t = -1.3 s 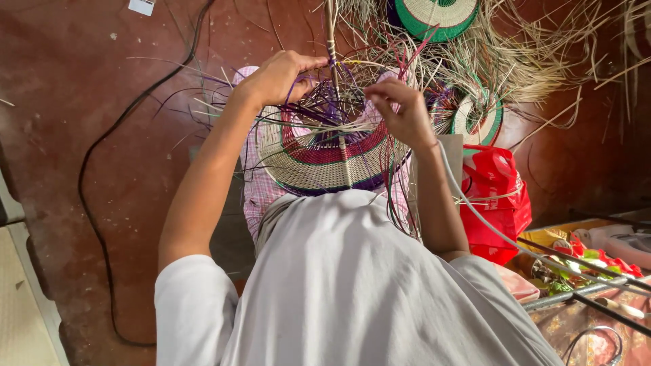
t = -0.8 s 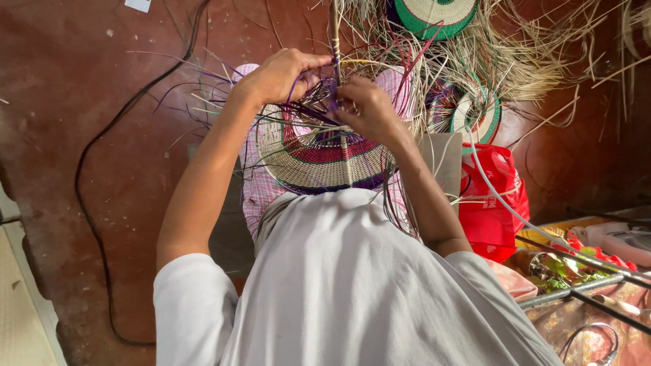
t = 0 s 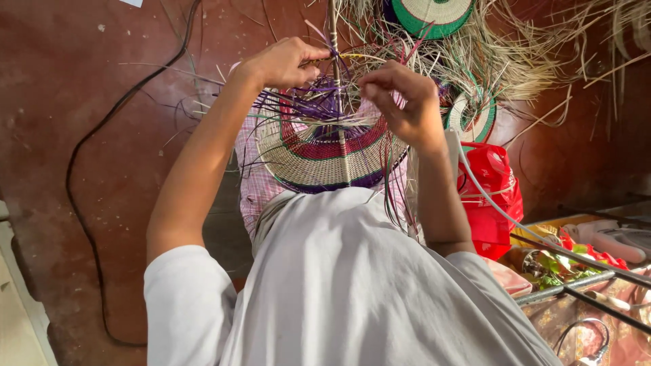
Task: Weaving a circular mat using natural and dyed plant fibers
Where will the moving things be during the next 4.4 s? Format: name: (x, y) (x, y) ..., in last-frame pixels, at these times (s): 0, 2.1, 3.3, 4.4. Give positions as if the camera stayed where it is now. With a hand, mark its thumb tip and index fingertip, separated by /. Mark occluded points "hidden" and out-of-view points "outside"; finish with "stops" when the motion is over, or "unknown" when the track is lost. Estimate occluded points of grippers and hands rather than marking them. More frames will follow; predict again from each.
purple fiber strands: (310, 105) (346, 95) (332, 98) (312, 124)
left hand: (315, 72)/(330, 52) (337, 81)/(353, 70) (333, 61)/(340, 57) (322, 60)/(333, 56)
right hand: (361, 100)/(354, 94) (380, 1)/outside (402, 117)/(393, 128) (270, 190)/(263, 188)

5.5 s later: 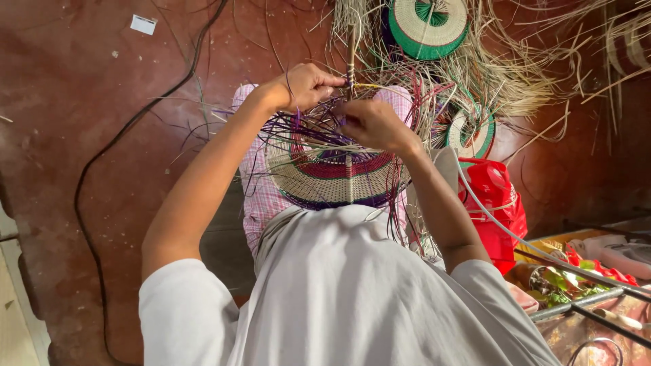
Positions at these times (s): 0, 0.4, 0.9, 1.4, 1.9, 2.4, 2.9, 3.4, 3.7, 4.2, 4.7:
purple fiber strands: (331, 124) (332, 119) (346, 57) (346, 80) (345, 98) (342, 101) (357, 69) (347, 74) (341, 125) (333, 138) (338, 135)
left hand: (331, 92)/(345, 82) (334, 93)/(343, 85) (343, 131)/(354, 89) (348, 136)/(360, 97) (347, 131)/(354, 93) (329, 112)/(349, 89) (337, 121)/(349, 88) (336, 108)/(348, 89) (332, 99)/(347, 85) stops
right hand: (338, 129)/(335, 121) (336, 120)/(337, 120) outside/(325, 3) unknown

